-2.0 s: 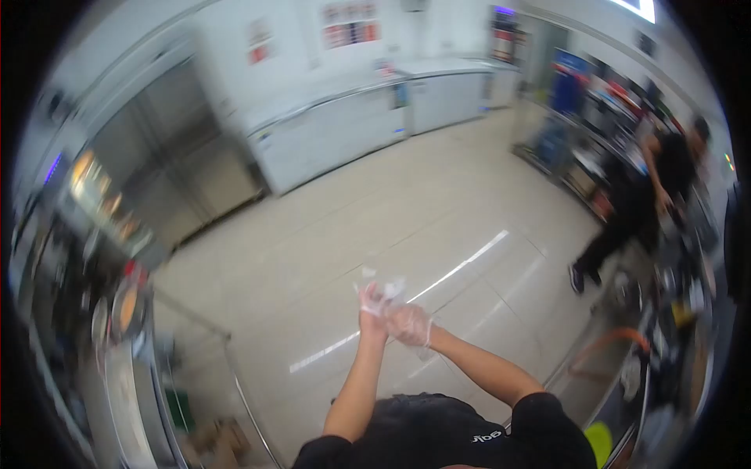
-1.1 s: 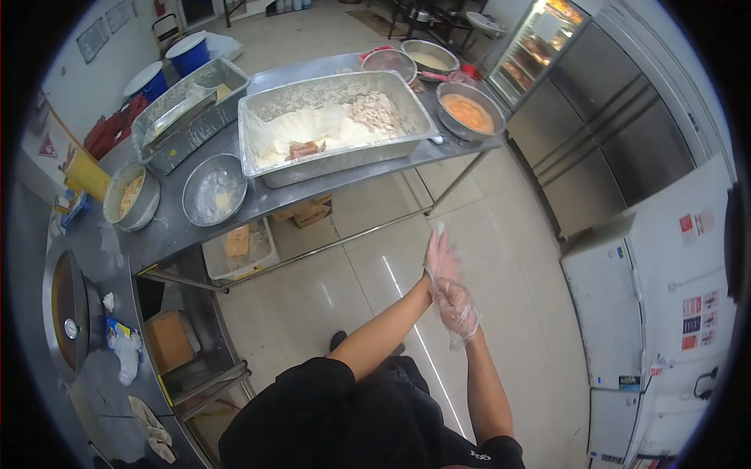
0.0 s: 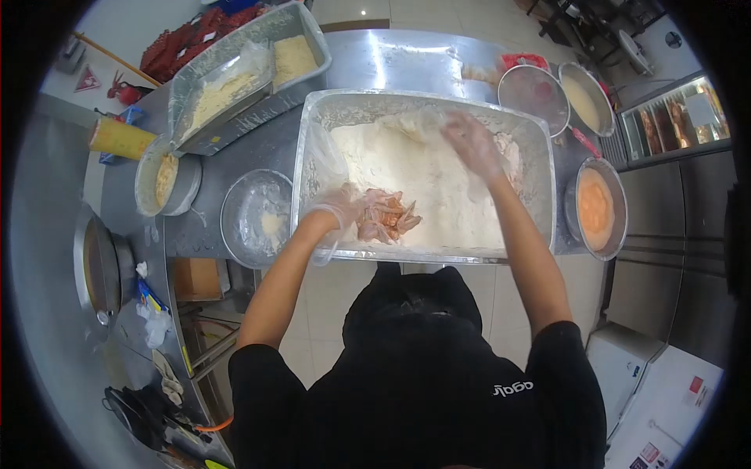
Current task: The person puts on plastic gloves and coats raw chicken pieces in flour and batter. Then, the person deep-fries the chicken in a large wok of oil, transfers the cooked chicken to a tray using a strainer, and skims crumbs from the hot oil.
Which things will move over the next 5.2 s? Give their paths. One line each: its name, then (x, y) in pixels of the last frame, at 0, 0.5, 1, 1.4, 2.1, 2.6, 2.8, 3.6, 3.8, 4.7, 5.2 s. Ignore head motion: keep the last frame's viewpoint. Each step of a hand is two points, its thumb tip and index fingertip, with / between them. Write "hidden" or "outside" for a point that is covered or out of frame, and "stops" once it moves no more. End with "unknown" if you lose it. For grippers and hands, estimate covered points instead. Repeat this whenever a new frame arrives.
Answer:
bunch of raw chicken wings: (380, 216) (380, 216) (400, 215) hidden hidden (403, 217) (404, 193) (416, 194) (419, 195) (412, 216) (411, 211)
left hand: (366, 201)/(352, 187) (379, 175)/(377, 177) (404, 200)/(398, 197) (428, 192)/(420, 194) (488, 198)/(483, 198) (417, 183)/(388, 193) (408, 178)/(398, 182) (430, 184)/(405, 185) (417, 174)/(407, 182) (416, 240)/(399, 198) (371, 204)/(366, 186)
right hand: (452, 127)/(450, 122) (408, 192)/(407, 187) (400, 211)/(404, 192) (438, 161)/(431, 150) (491, 142)/(490, 119) (396, 228)/(402, 198) (405, 203)/(406, 181) (412, 225)/(414, 197) (419, 208)/(419, 179) (425, 234)/(419, 200) (457, 194)/(453, 197)

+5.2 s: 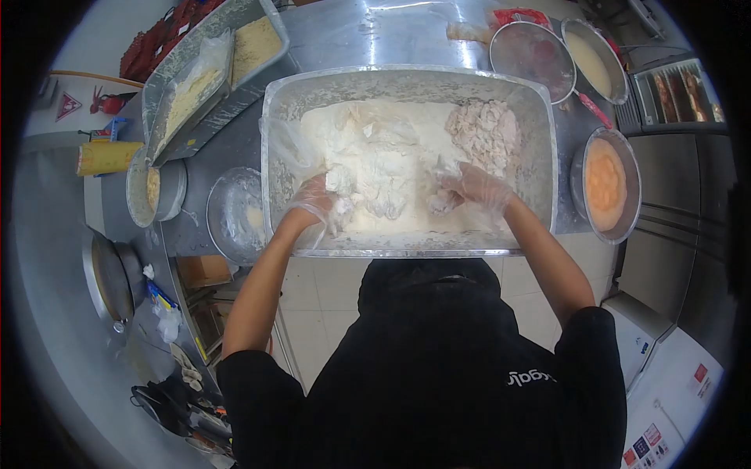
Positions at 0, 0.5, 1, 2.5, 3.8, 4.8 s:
bunch of raw chicken wings: (385, 197) (385, 197) (385, 197) (385, 197) (411, 185) (403, 192)
left hand: (345, 194)/(340, 174) (343, 186)/(337, 166) (397, 210)/(382, 197) (350, 215)/(349, 192) (423, 171)/(419, 166) (405, 192)/(412, 169)
right hand: (437, 181)/(435, 180) (455, 176)/(460, 178) (467, 172)/(469, 174) (518, 196)/(517, 190) (462, 180)/(461, 174) (460, 184)/(456, 177)

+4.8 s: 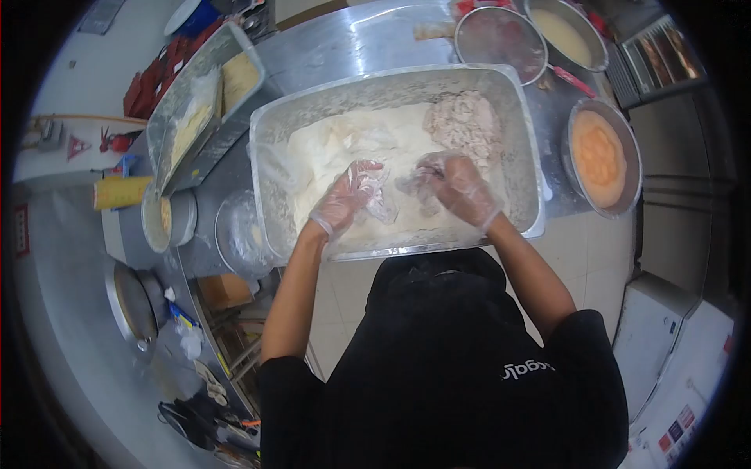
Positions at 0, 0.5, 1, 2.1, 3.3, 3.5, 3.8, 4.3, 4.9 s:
bunch of raw chicken wings: (375, 193) (426, 179) (413, 185) (448, 182) (462, 165) (438, 170) (385, 162) (345, 184) (352, 202)
left hand: (376, 193)/(381, 171) (413, 173)/(415, 165) (417, 177)/(412, 174) (393, 213)/(365, 190) (452, 149)/(473, 152) (432, 149)/(438, 145) (397, 153)/(387, 144) (340, 164)/(347, 165) (326, 212)/(323, 199)
right hand: (427, 177)/(424, 172) (427, 181)/(425, 177) (423, 174)/(421, 171) (456, 172)/(457, 171) (494, 175)/(491, 167) (466, 174)/(463, 165) (412, 159)/(415, 147) (366, 172)/(373, 173) (354, 204)/(365, 196)

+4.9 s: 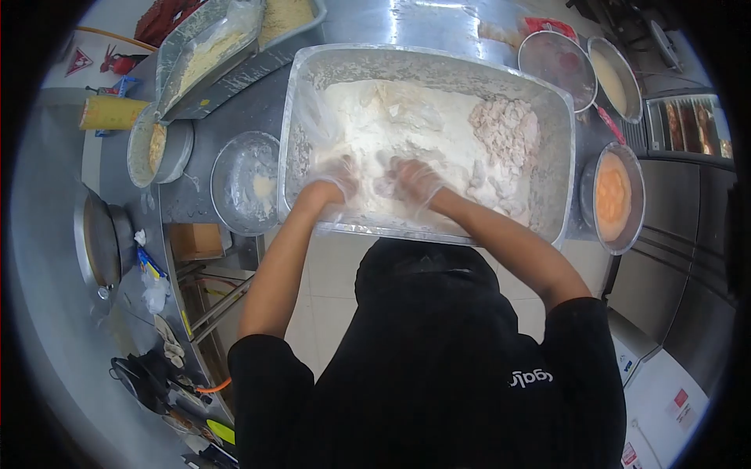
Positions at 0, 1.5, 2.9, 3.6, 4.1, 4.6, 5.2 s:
bunch of raw chicken wings: (388, 174) (419, 168) (428, 162) (635, 207) (598, 195) (607, 199) (633, 207)
left hand: (352, 177)/(349, 163) (405, 181)/(392, 163) (421, 159)/(417, 160) (401, 157)/(398, 152) (409, 161)/(405, 154) (402, 160)/(401, 152) (400, 158)/(396, 151)
right hand: (385, 176)/(396, 171) (436, 171)/(434, 162) (441, 168)/(443, 168) (646, 210)/(647, 208) (609, 198)/(607, 199) (605, 197)/(606, 198) (645, 212)/(646, 211)

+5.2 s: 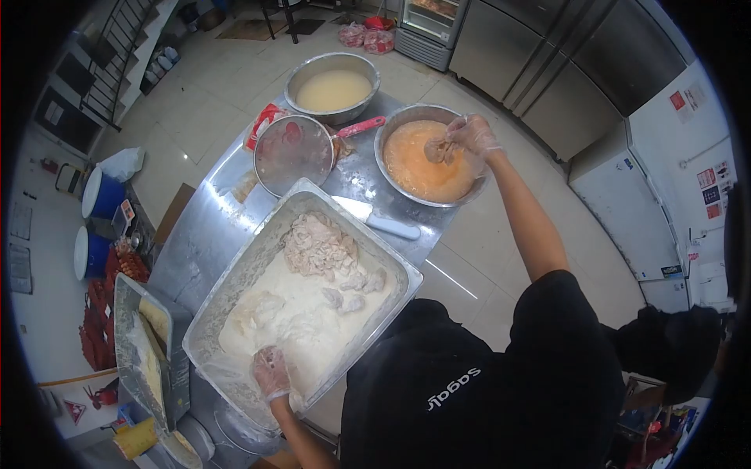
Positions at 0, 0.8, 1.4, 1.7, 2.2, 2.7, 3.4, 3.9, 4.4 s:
bunch of raw chicken wings: (439, 150) (293, 282) (289, 360) stops
bunch of floured chicken pieces: (353, 290) (353, 290) (353, 290) (353, 290) (351, 293) (326, 296) (307, 293) (331, 258) (311, 288)
left hand: (277, 353)/(273, 351) (245, 374)/(241, 373) (270, 381)/(270, 376) (262, 378)/(262, 373) (340, 315)/(338, 295) (314, 314)/(308, 309) (322, 297)/(306, 277) (338, 295)/(320, 262) (288, 280)/(294, 271)
right hand: (452, 135)/(452, 132) (293, 273)/(291, 271) (306, 273)/(302, 269) (339, 274)/(326, 271) (343, 280)/(338, 277) (358, 286)/(357, 284) (315, 299)/(305, 283) (345, 265)/(332, 247) (325, 293)/(309, 263)

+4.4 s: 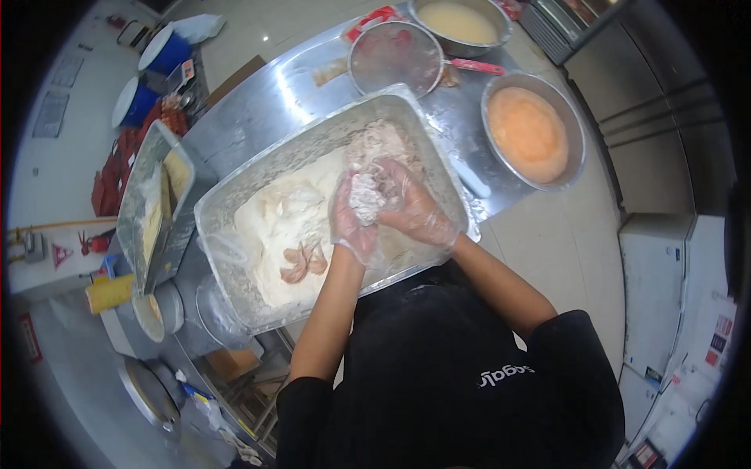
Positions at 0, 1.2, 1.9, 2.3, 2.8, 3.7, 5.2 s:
bunch of raw chicken wings: (304, 260) (304, 260) (304, 260) (304, 260) (304, 260) (304, 260) (330, 271)
bunch of floured chicken pieces: (368, 195) (537, 133) (539, 131) (553, 125) (553, 125) (319, 268) (332, 270)
left hand: (346, 176)/(357, 169) (279, 212)/(288, 207) (278, 222)/(290, 216) (278, 221)/(289, 215) (240, 252)/(245, 246) (299, 248)/(292, 238) (306, 240)/(303, 235)
right hand: (382, 207)/(379, 167) (532, 135)/(531, 121) (540, 132)/(534, 116) (559, 130)/(555, 111) (561, 115)/(550, 111) (311, 235)/(321, 225) (331, 244)/(330, 229)

